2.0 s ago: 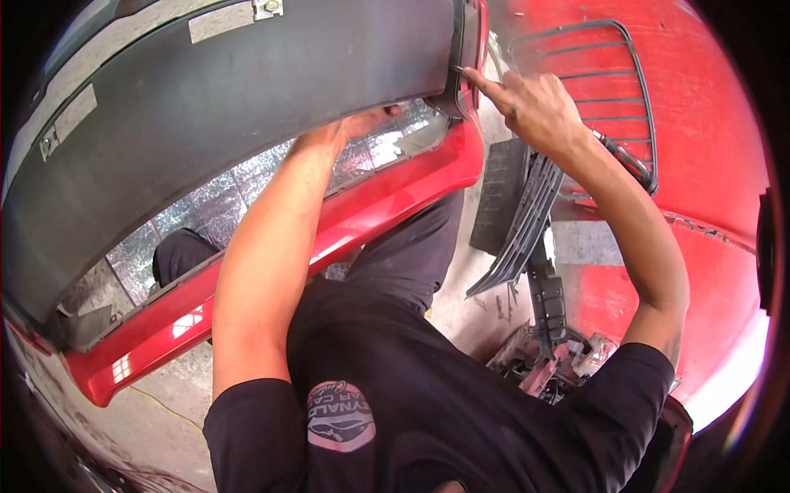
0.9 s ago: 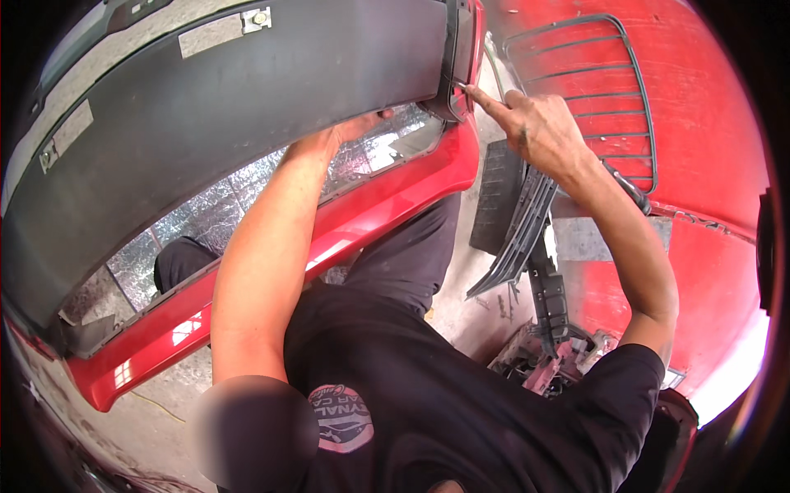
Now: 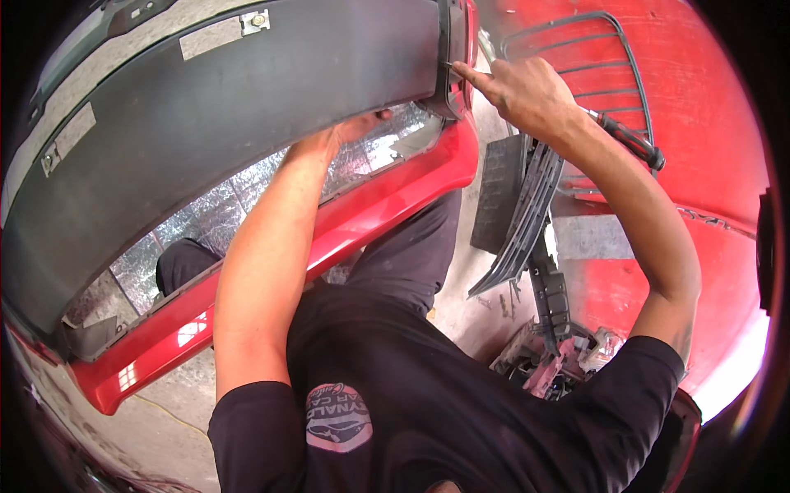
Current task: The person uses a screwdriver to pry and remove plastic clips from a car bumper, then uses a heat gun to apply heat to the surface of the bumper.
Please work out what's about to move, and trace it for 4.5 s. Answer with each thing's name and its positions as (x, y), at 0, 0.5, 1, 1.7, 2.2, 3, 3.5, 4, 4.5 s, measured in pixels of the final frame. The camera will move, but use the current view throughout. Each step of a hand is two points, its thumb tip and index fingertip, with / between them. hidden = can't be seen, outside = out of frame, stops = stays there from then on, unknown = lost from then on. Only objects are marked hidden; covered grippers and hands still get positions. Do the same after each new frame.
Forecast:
long screwdriver with black and red handle: (590, 115) (604, 111) (596, 156) (588, 117) (591, 104) (590, 144) (589, 123) (588, 129) (577, 161)
left hand: (368, 75)/(382, 76) (383, 82)/(384, 84) (370, 78)/(374, 83) (373, 79)/(378, 83) (382, 86)/(382, 83) (389, 86)/(383, 75) (385, 99)/(380, 89) (385, 98)/(376, 85) (383, 106)/(377, 81)
right hand: (495, 86)/(459, 61) (505, 70)/(469, 45) (498, 120)/(464, 93) (488, 87)/(455, 65) (493, 75)/(453, 54) (493, 99)/(454, 69) (492, 86)/(460, 61) (493, 89)/(459, 64) (490, 111)/(467, 83)

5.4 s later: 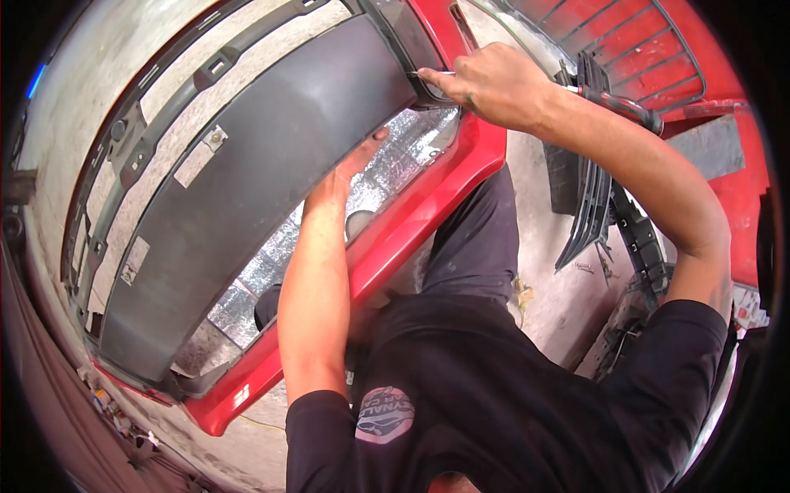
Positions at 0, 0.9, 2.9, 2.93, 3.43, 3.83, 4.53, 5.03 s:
long screwdriver with black and red handle: (574, 90) (568, 152) (450, 134) (451, 133) (504, 175) (505, 264) hidden hidden
red and black car bumper: (265, 179) (265, 171) (262, 159) (263, 157) (258, 159) (252, 158) (262, 151) (264, 158)
left hand: (384, 114)/(375, 97) (371, 129)/(362, 110) (356, 124)/(351, 120) (356, 123)/(353, 119) (353, 129)/(342, 113) (355, 129)/(342, 117) (353, 131)/(345, 117) (370, 126)/(355, 105)
right hand: (465, 87)/(426, 69) (480, 127)/(454, 103) (457, 139)/(441, 111) (457, 138)/(440, 110) (508, 128)/(494, 107) (509, 219)/(499, 218) (481, 250)/(474, 246) (491, 252)/(497, 243)

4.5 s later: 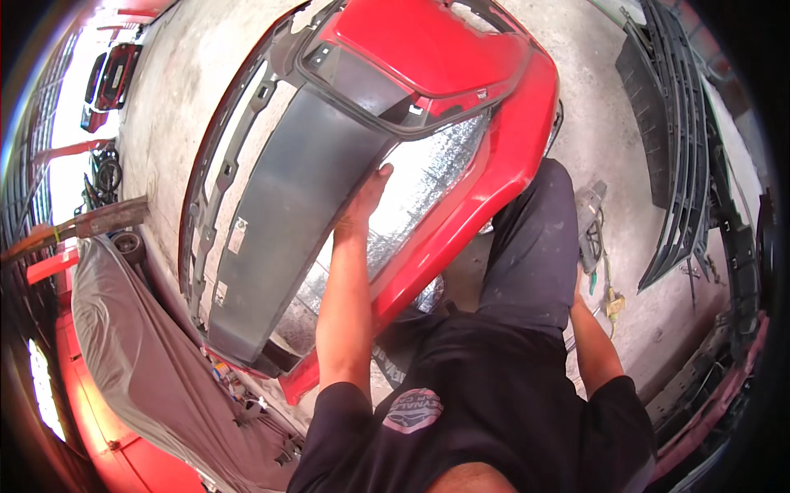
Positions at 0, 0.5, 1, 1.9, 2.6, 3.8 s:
grey corded heat gun: (589, 219) (589, 219) (620, 199) (329, 237) (317, 235) (308, 223)
right hand: (564, 253)/(560, 246) (586, 249)/(593, 238) (631, 225)/(628, 208) (415, 300)/(402, 242) (405, 294)/(390, 230) (397, 297)/(386, 233)

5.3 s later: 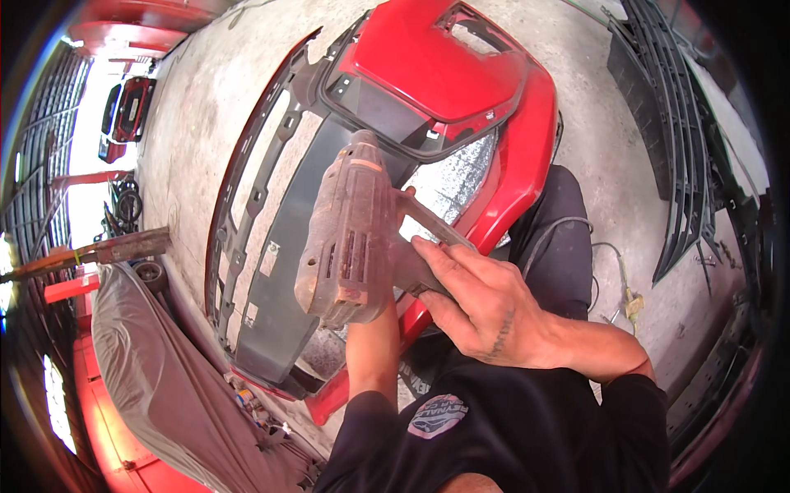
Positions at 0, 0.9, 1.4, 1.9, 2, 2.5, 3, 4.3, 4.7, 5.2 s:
long screwdriver with black and red handle: hidden hidden hidden hidden hidden hidden hidden (599, 348) (599, 348) (600, 321)
grey corded heat gun: (353, 237) (337, 231) (348, 240) (326, 233) (339, 237) (349, 240) (347, 246) (606, 170) (596, 214) (601, 216)
red and black car bumper: hidden hidden hidden hidden hidden hidden hidden (321, 184) (301, 186) (323, 184)
right hand: (436, 300)/(426, 243) (426, 290)/(412, 233) (438, 299)/(425, 243) (422, 292)/(408, 234) (429, 297)/(416, 240) (436, 298)/(425, 241) (436, 303)/(420, 244) (606, 203)/(615, 185) (598, 249)/(601, 232) (534, 261)/(534, 254)

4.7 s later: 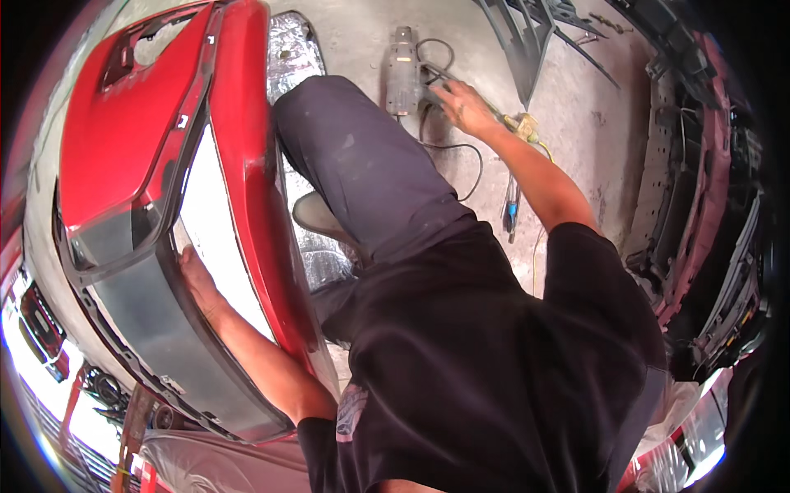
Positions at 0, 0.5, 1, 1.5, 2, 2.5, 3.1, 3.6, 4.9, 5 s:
long screwdriver with black and red handle: (511, 205) (479, 197) (403, 183) (188, 167) (147, 459) (147, 449) (136, 438) (135, 436) (132, 428) (130, 426)
red and black car bumper: (148, 296) (147, 297) (159, 303) (187, 306) (198, 319) (207, 299) (202, 305) (202, 303) (202, 287) (203, 286)
left hand: (179, 255)/(173, 255) (158, 281)/(156, 270) (196, 248)/(183, 241) (192, 224)/(181, 222) (154, 269)/(157, 248) (165, 237)/(165, 226) (151, 264)/(150, 256) (152, 262)/(151, 252) (174, 234)/(170, 233) (173, 236)/(169, 234)
right hand: (444, 103)/(435, 84) (386, 161)/(383, 152) (401, 163)/(395, 156) (310, 51)/(298, 37) (117, 220)/(114, 214) (111, 222)/(111, 216) (106, 216)/(106, 214) (103, 214)/(103, 216) (100, 219)/(97, 221) (98, 217)/(96, 220)

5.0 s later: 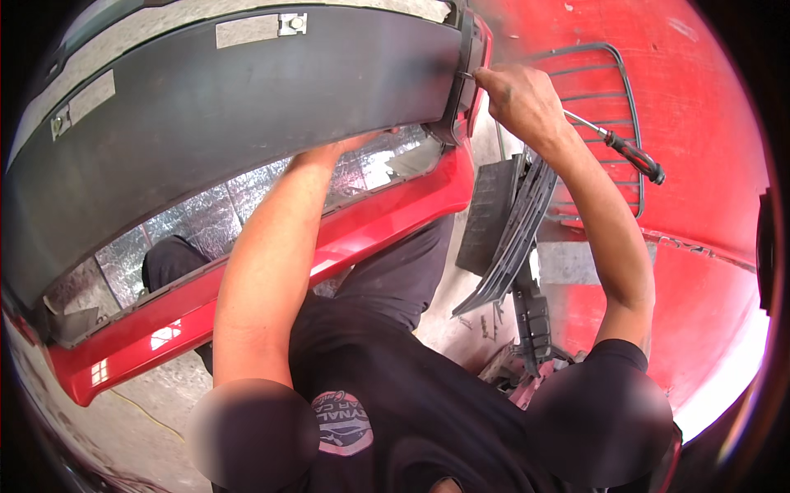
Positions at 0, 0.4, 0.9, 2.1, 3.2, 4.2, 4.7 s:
long screwdriver with black and red handle: (580, 120) (578, 114) (589, 118) (598, 103) (586, 94) stops
left hand: (396, 109)/(392, 100) (395, 110)/(390, 103) (391, 101)/(387, 84) (392, 111)/(385, 88) (403, 126)/(396, 102) (396, 106)/(389, 91) (386, 98)/(399, 89)
right hand: (492, 87)/(494, 85) (490, 87)/(493, 88) (503, 80)/(501, 77) (514, 64)/(505, 60) (502, 67)/(494, 60) (498, 67)/(489, 59) (495, 69)/(492, 65)

